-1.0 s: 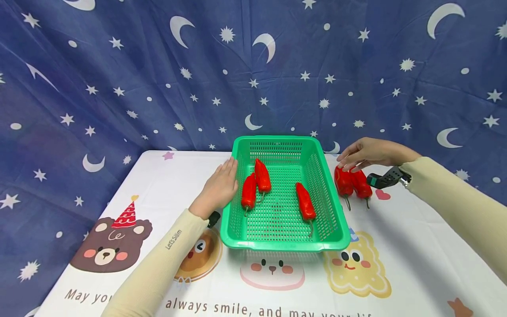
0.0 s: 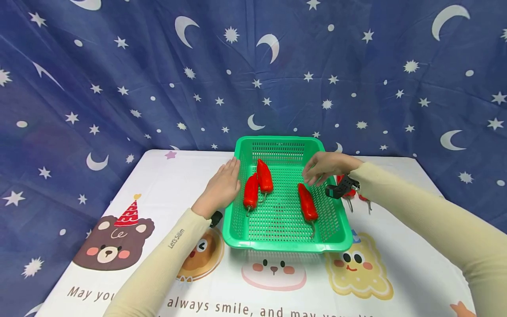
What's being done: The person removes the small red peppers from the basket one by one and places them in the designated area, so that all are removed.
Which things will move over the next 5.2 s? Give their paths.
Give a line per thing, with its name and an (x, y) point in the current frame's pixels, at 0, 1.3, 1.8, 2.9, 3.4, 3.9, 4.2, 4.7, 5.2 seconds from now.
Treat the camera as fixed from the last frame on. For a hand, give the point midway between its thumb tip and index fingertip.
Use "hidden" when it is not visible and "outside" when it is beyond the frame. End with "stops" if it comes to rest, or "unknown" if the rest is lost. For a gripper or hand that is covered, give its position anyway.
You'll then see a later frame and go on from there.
red pepper: (307, 203) (307, 203) (300, 206) (289, 216) (289, 216) (285, 220) (283, 225) (280, 232) (279, 235)
right hand: (304, 178) (302, 188) (295, 190) (282, 202) (282, 206) (279, 210) (277, 216) (274, 223) (276, 229)

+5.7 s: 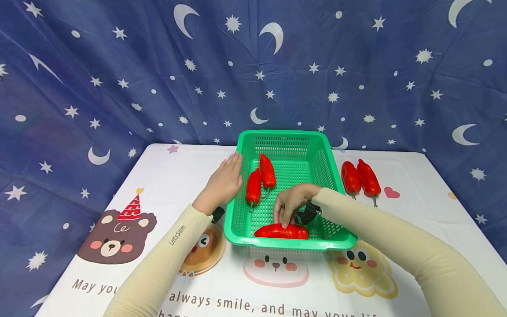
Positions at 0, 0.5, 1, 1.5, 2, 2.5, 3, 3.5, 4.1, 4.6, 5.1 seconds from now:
red pepper: (282, 232) (279, 232) (274, 231) (273, 231) (271, 231) (269, 226) (271, 216) (270, 196) (273, 179) (274, 174) (282, 168)
right hand: (279, 228) (276, 228) (271, 229) (272, 231) (270, 232) (266, 223) (268, 212) (268, 192) (272, 175) (275, 169) (282, 162)

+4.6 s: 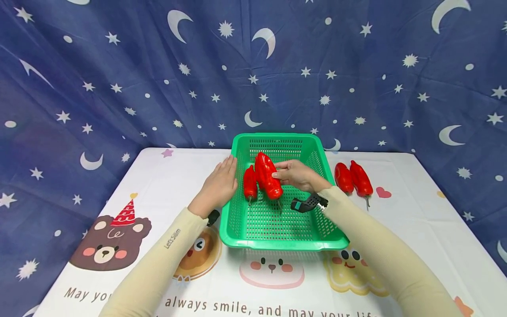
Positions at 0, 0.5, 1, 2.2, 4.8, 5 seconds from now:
red pepper: (269, 176) (277, 170) (287, 165) (333, 154) (380, 177) (379, 178)
right hand: (269, 171) (276, 164) (288, 160) (335, 149) (383, 175) unknown

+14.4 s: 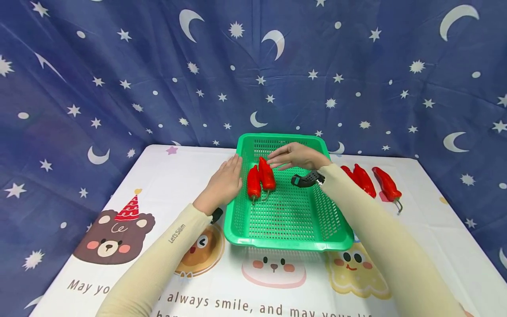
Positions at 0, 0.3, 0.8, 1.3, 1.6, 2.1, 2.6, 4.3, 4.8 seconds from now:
red pepper: (253, 183) (253, 183) (253, 183) (253, 183) (253, 183) (253, 183) (254, 184) hidden (267, 188)
right hand: (270, 160) (269, 160) (272, 161) (273, 164) (273, 165) (272, 170) (268, 175) unknown

